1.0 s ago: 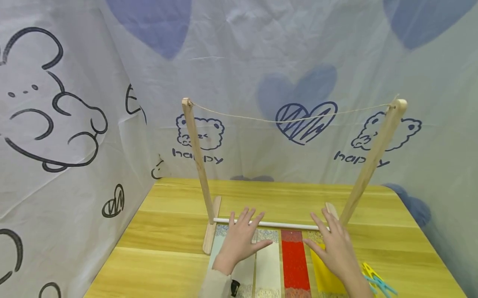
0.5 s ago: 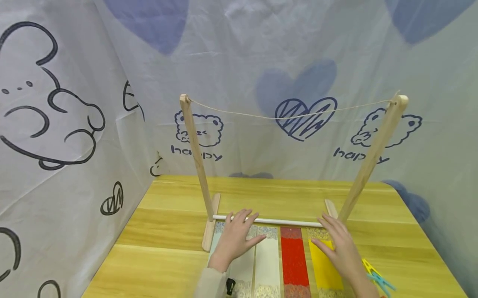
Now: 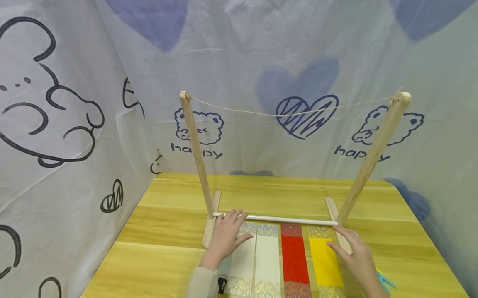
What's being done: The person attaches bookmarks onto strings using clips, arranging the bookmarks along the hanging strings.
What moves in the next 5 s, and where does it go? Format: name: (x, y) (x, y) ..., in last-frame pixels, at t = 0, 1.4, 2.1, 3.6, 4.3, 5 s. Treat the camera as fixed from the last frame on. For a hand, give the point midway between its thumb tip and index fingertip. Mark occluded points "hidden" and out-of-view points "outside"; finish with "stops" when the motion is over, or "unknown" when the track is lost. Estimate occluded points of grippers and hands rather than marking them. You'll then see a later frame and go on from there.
pale green bookmark: (225, 265) (225, 265) (225, 265) (219, 260) (218, 258) (212, 255)
blue clip: (385, 281) (385, 281) (363, 272) (362, 272) (364, 268) (358, 264)
left hand: (248, 220) (228, 224) (224, 229) (226, 230) (222, 217) (219, 213)
right hand: (323, 230) (355, 259) (361, 271) (361, 270) (362, 259) (358, 252)

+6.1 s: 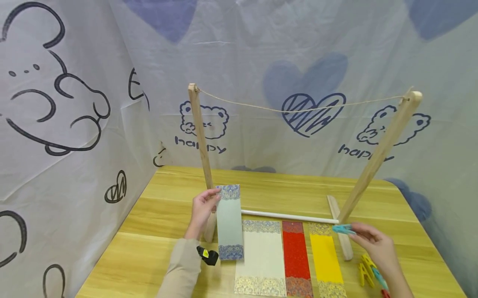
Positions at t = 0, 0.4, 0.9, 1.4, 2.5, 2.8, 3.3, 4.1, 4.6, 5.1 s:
pale green bookmark: (229, 222) (234, 210) (232, 195) (236, 180) (230, 158) (229, 153) (227, 146) (221, 143) (218, 143) (215, 141)
blue clip: (344, 229) (332, 211) (313, 192) (301, 169) (259, 118) (251, 102) (238, 93) (229, 99) (227, 102) (224, 102)
left hand: (220, 190) (222, 181) (218, 169) (219, 157) (213, 135) (211, 130) (212, 122) (209, 117) stops
right hand: (345, 225) (332, 208) (315, 189) (302, 168) (263, 123) (255, 108) (243, 97) (236, 99) stops

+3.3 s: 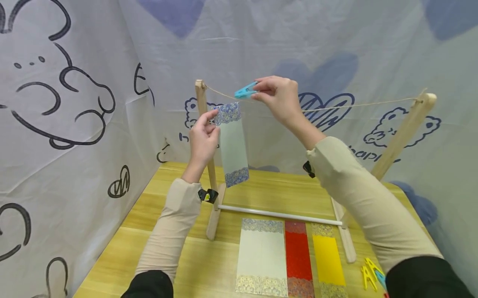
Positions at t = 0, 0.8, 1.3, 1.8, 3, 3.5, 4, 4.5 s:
pale green bookmark: (233, 145) (227, 141) (224, 141) (221, 140) (230, 142) stops
blue clip: (246, 91) (236, 97) (234, 99) (231, 100) (228, 104) stops
left hand: (217, 120) (215, 114) (214, 114) (212, 114) (208, 119) (212, 123) (218, 133) (223, 143)
right hand: (250, 95) (243, 97) (242, 97) (240, 97) (233, 103) (239, 104) (259, 108) (284, 114)

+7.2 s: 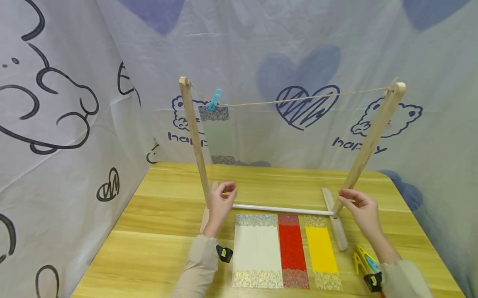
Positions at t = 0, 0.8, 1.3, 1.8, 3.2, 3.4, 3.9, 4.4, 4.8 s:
left hand: (235, 185) (238, 198) (243, 208) (243, 219) (243, 228) (243, 228) (242, 225) (243, 221) (242, 218)
right hand: (337, 193) (342, 224) (344, 242) (346, 251) (345, 253) (344, 254) (345, 253) (350, 250) (356, 248)

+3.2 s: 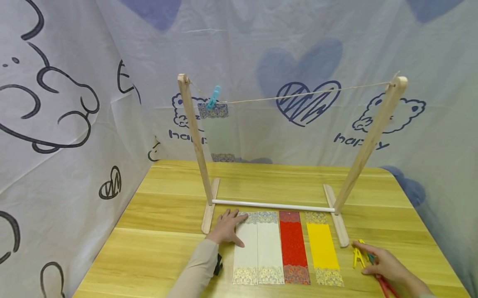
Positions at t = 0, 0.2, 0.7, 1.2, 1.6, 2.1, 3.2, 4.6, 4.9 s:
cream bookmark: (246, 248) (246, 248) (246, 248) (247, 249) (247, 249) (249, 246) (250, 242) (254, 211) (254, 202)
yellow clip: (358, 258) (358, 258) (359, 256) (362, 255) (362, 252) (358, 251) (347, 236) (317, 194) (312, 181)
left hand: (244, 225) (244, 225) (243, 222) (244, 218) (243, 215) (244, 214) (243, 206) (243, 180) (243, 172)
right hand: (347, 250) (346, 250) (347, 250) (352, 246) (357, 244) (351, 243) (341, 232) (318, 193) (313, 181)

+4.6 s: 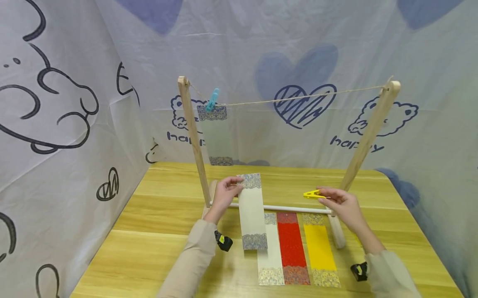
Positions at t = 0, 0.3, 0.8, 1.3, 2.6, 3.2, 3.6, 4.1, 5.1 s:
cream bookmark: (252, 212) (252, 203) (253, 191) (252, 183) (249, 162) (248, 154) (246, 150) (244, 148) (240, 144)
yellow clip: (314, 195) (309, 182) (298, 164) (284, 149) (272, 117) (264, 95) (254, 94) (250, 98) (246, 103)
left hand: (241, 181) (241, 173) (241, 163) (240, 154) (236, 136) (232, 128) (230, 124) (228, 122) (228, 119)
right hand: (315, 194) (310, 182) (298, 165) (285, 151) (274, 118) (266, 97) (257, 94) (253, 97) (249, 101)

